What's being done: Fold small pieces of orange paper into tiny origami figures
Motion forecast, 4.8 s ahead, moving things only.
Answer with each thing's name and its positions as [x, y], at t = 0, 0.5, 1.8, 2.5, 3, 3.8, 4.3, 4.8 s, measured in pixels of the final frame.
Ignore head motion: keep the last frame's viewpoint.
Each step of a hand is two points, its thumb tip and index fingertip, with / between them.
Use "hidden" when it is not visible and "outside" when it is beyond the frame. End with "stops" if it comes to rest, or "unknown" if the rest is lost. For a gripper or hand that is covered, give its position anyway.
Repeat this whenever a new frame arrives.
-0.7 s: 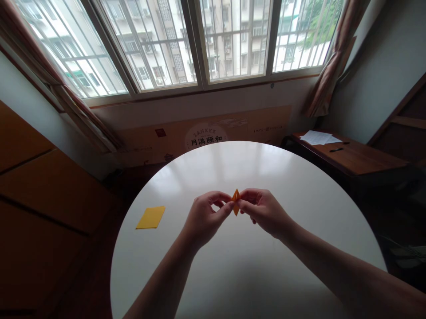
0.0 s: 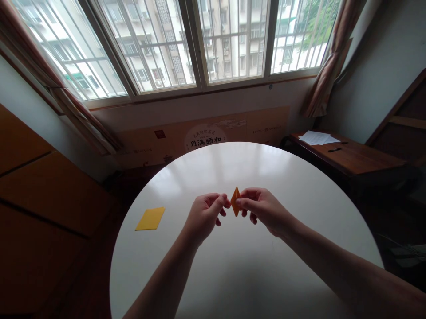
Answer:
folded orange origami paper: [236, 201] [234, 200] [229, 195] [235, 192] [240, 192] [239, 195] [237, 201] [235, 202]
left hand: [229, 195]/[232, 208] [237, 207]/[236, 211] [230, 199]/[231, 201] [236, 200]/[238, 204] [225, 200]/[230, 194] [229, 201]/[234, 201] [230, 199]/[232, 199] [238, 202]/[233, 205]
right hand: [235, 202]/[235, 206] [234, 203]/[236, 207] [230, 202]/[232, 205] [236, 196]/[233, 196] [237, 196]/[235, 197] [234, 202]/[230, 202] [236, 202]/[233, 206] [233, 205]/[232, 210]

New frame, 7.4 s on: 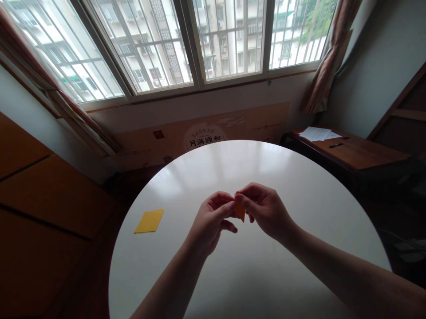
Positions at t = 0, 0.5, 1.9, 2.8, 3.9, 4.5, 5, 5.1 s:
folded orange origami paper: [240, 208] [240, 211] [232, 204] [232, 199] [230, 207] [235, 207] stops
left hand: [239, 202]/[234, 202] [241, 202]/[232, 205] [234, 200]/[233, 199] [238, 203]/[235, 209] [234, 201]/[231, 213] [236, 204]/[237, 213] stops
right hand: [234, 201]/[236, 201] [235, 199]/[236, 202] [231, 203]/[230, 205] [233, 198]/[237, 206] [230, 201]/[232, 208] [232, 197]/[234, 205] stops

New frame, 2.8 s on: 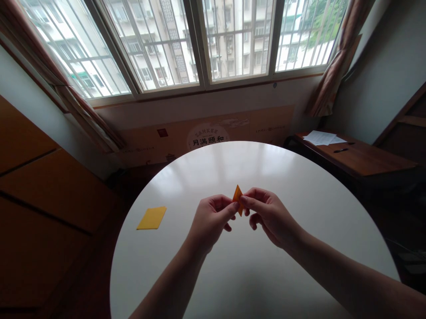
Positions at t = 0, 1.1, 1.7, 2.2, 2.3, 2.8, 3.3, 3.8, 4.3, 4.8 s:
left hand: [244, 203]/[240, 210] [240, 201]/[236, 213] [241, 204]/[242, 213] [242, 208]/[242, 215] [242, 208]/[242, 215] [243, 203]/[240, 211] [239, 201]/[237, 204] [235, 200]/[230, 209] [237, 200]/[235, 204] [236, 200]/[234, 203]
right hand: [240, 198]/[243, 206] [236, 201]/[237, 209] [238, 198]/[239, 206] [240, 195]/[239, 204] [240, 195]/[239, 204] [239, 195]/[237, 206] [236, 201]/[236, 207] [234, 204]/[233, 209] [237, 203]/[239, 209] [237, 204]/[239, 210]

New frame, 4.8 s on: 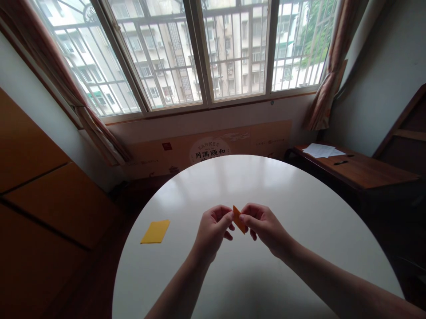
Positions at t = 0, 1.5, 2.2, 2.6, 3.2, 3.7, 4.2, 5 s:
folded orange origami paper: [239, 220] [236, 208] [233, 210] [237, 213] [238, 207] [240, 209] stops
left hand: [237, 214]/[236, 216] [238, 209]/[245, 208] [240, 214]/[242, 213] [238, 213]/[238, 212] [239, 210]/[239, 212] [240, 212]/[239, 214] stops
right hand: [239, 218]/[241, 223] [242, 215]/[238, 214] [239, 212]/[240, 214] [237, 216]/[238, 213] [238, 212]/[235, 210] [237, 215]/[235, 214] [240, 213]/[237, 215] [240, 214]/[239, 221]

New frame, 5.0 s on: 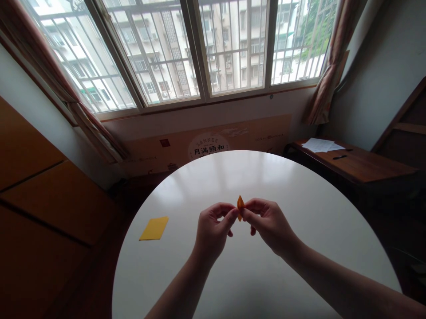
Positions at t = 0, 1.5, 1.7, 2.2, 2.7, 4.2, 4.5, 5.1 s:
left hand: [241, 209]/[239, 212] [239, 211]/[238, 214] [237, 211]/[234, 218] [241, 211]/[241, 215] [242, 214]/[240, 219] [238, 213]/[237, 219] [236, 210]/[237, 217] [231, 207]/[232, 214]
right hand: [238, 209]/[237, 217] [235, 218]/[230, 218] [233, 219]/[230, 219] [241, 207]/[241, 211] [239, 211]/[237, 214] stops

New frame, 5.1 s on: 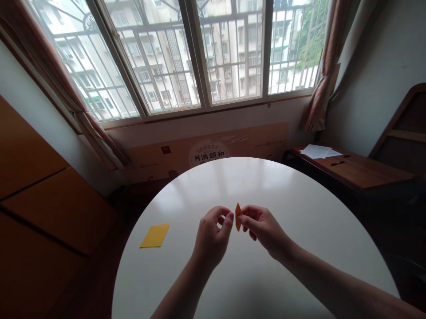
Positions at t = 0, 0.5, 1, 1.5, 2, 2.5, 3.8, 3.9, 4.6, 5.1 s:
folded orange origami paper: [238, 217] [236, 218] [236, 220] [234, 218] [230, 210] [235, 210] [236, 211] [237, 214] [238, 219] [237, 220]
left hand: [232, 214]/[233, 220] [231, 214]/[232, 222] [233, 214]/[234, 215] [235, 215]/[235, 217] [232, 212]/[231, 214] [237, 215]/[235, 220] [235, 215]/[233, 219] [235, 216]/[234, 219] [241, 222]/[238, 222] [240, 221]/[238, 223]

